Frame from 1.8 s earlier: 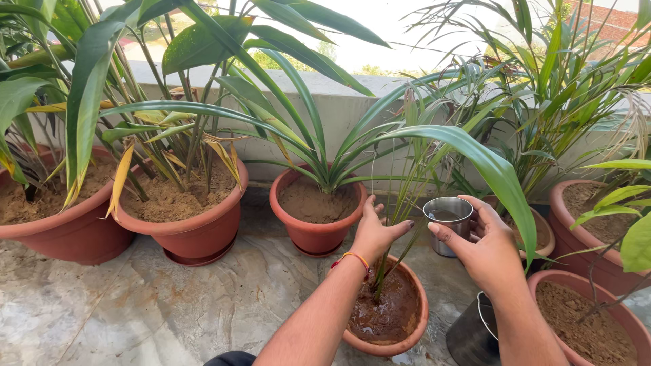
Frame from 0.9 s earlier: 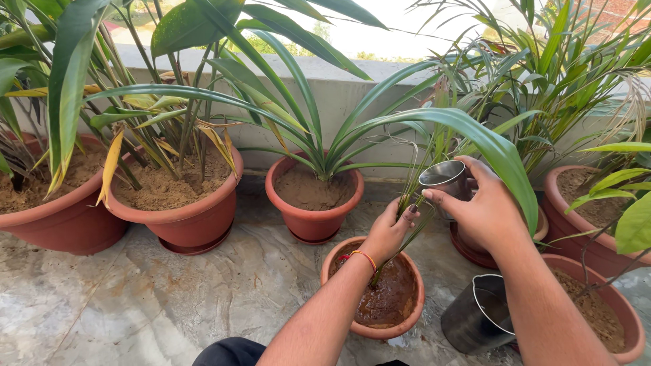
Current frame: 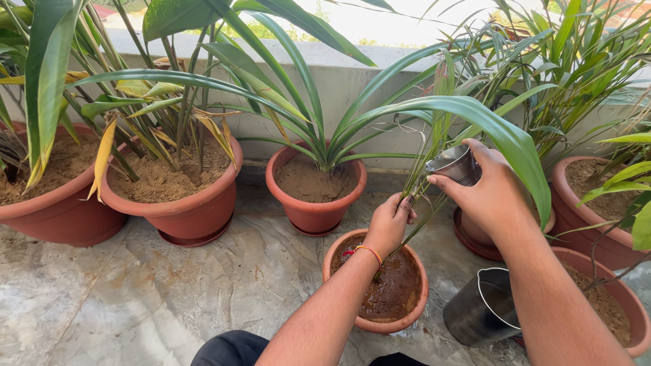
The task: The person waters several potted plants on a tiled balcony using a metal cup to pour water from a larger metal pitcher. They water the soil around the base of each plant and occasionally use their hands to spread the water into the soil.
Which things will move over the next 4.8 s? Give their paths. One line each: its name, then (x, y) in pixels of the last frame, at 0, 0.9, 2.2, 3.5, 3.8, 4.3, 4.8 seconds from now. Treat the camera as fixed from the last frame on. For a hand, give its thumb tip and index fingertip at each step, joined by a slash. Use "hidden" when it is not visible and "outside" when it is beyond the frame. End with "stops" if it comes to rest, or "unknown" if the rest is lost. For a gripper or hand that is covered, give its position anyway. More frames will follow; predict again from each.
small steel cup: (452, 169) (453, 174) (458, 175) (425, 217) (423, 218) (427, 225) (424, 216)
left hand: (410, 198)/(414, 201) (409, 206)/(411, 207) (406, 208)/(407, 219) (384, 250)/(383, 249) (386, 244)/(383, 247) (381, 266)/(380, 245) (388, 234)/(389, 233)
right hand: (433, 181)/(470, 140) (434, 184)/(467, 146) (441, 181)/(469, 148) (408, 236)/(430, 188) (406, 238)/(429, 191) (414, 240)/(429, 201) (408, 236)/(431, 189)

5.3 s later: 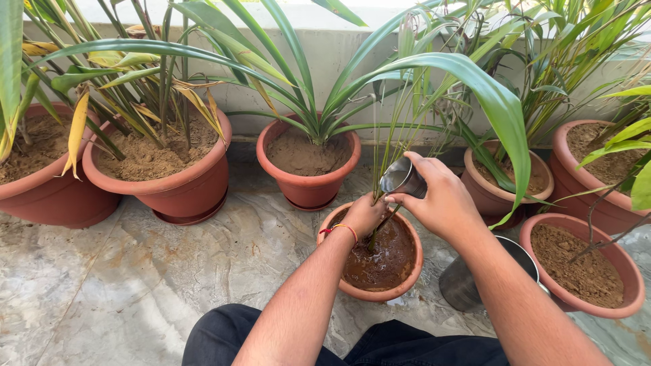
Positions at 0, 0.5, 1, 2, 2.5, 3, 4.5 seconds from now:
small steel cup: (404, 178) (407, 192) (422, 218) (391, 243) (403, 235) (417, 239) (396, 229)
left hand: (385, 199)/(385, 204) (377, 216)/(372, 210) (359, 237)/(357, 236) (337, 250)/(343, 238) (339, 250)/(344, 239) (355, 245)/(356, 235) (374, 246)/(371, 238)
right hand: (389, 200)/(408, 152) (397, 206)/(410, 168) (412, 233)/(426, 196) (378, 264)/(395, 223) (391, 253)/(409, 215) (405, 253)/(423, 221) (386, 246)/(401, 208)

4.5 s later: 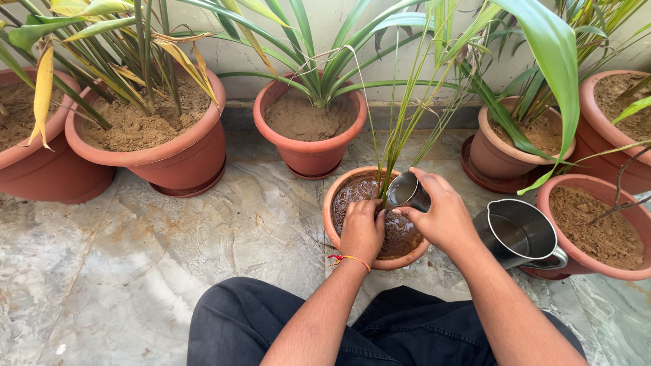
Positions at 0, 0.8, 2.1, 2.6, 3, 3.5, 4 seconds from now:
small steel cup: (408, 192) (410, 193) (411, 192) (410, 185) (412, 183) (418, 190) (430, 195)
right hand: (397, 211)/(413, 169) (399, 213)/(416, 170) (400, 210)/(418, 168) (398, 204)/(416, 160) (401, 204)/(419, 159) (405, 208)/(426, 168) (417, 216)/(436, 173)

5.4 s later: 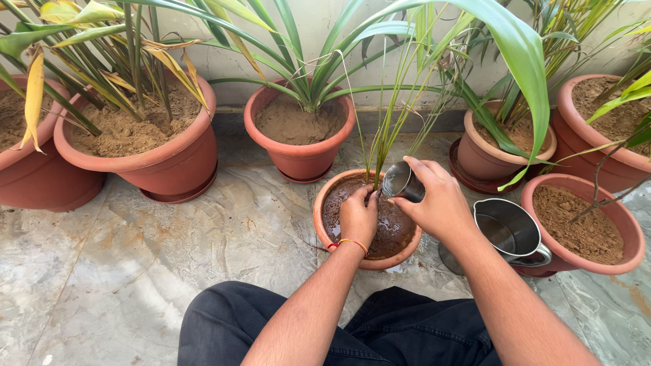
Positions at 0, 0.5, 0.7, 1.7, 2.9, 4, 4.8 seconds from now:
small steel cup: (403, 182) (399, 174) (402, 176) (414, 163) (399, 162) (412, 162) (441, 169)
left hand: (377, 192)/(373, 185) (376, 196)/(372, 194) (371, 195)/(368, 195) (367, 182)/(366, 175) (369, 184)/(367, 183) (366, 190)/(364, 185) (397, 210)/(394, 194)
right hand: (395, 202)/(407, 157) (389, 195)/(406, 151) (392, 188)/(406, 157) (399, 182)/(423, 144) (390, 183)/(405, 141) (400, 180)/(419, 144) (426, 188)/(454, 151)

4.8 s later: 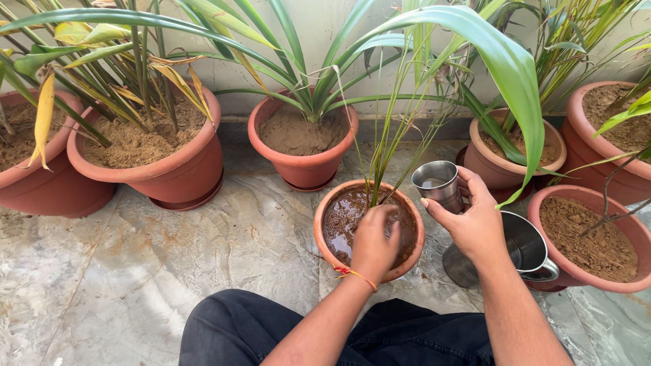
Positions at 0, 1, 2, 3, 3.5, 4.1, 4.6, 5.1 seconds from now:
small steel cup: (438, 186) (432, 184) (430, 185) (428, 268) (418, 270) stops
left hand: (396, 225)/(394, 209) (395, 201)/(397, 199) (396, 202)/(396, 201) (359, 238)/(360, 233) (351, 237)/(355, 222) (354, 247)/(347, 222) (345, 236)/(345, 213) (353, 222)/(356, 204)
right hand: (425, 204)/(453, 167) (426, 205)/(441, 163) (423, 205)/(440, 164) (424, 280)/(440, 250) (430, 262)/(429, 238) (411, 256)/(388, 242) (403, 231)/(386, 213) (389, 225)/(367, 209)

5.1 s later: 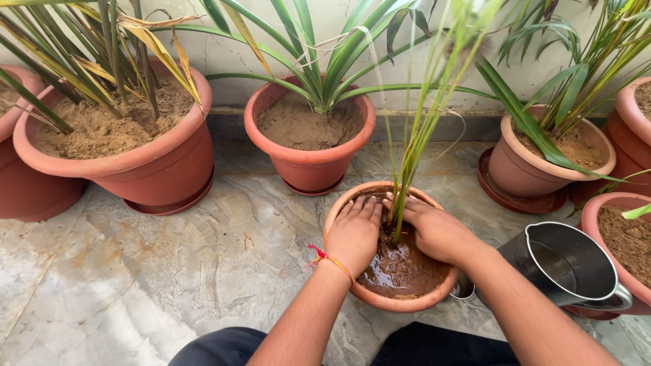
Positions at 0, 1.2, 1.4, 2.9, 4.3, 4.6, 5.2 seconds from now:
left hand: (371, 224)/(375, 202) (371, 271)/(370, 252) (367, 259)/(370, 250) (356, 242)/(362, 235) (365, 253)/(367, 232) (364, 255)/(367, 235) (366, 254)/(367, 241)
right hand: (416, 228)/(388, 208) (416, 287)/(392, 258) (409, 285)/(386, 256) (369, 284)/(360, 257) (430, 254)/(419, 227) (433, 263)/(421, 239) (418, 244)/(416, 217)

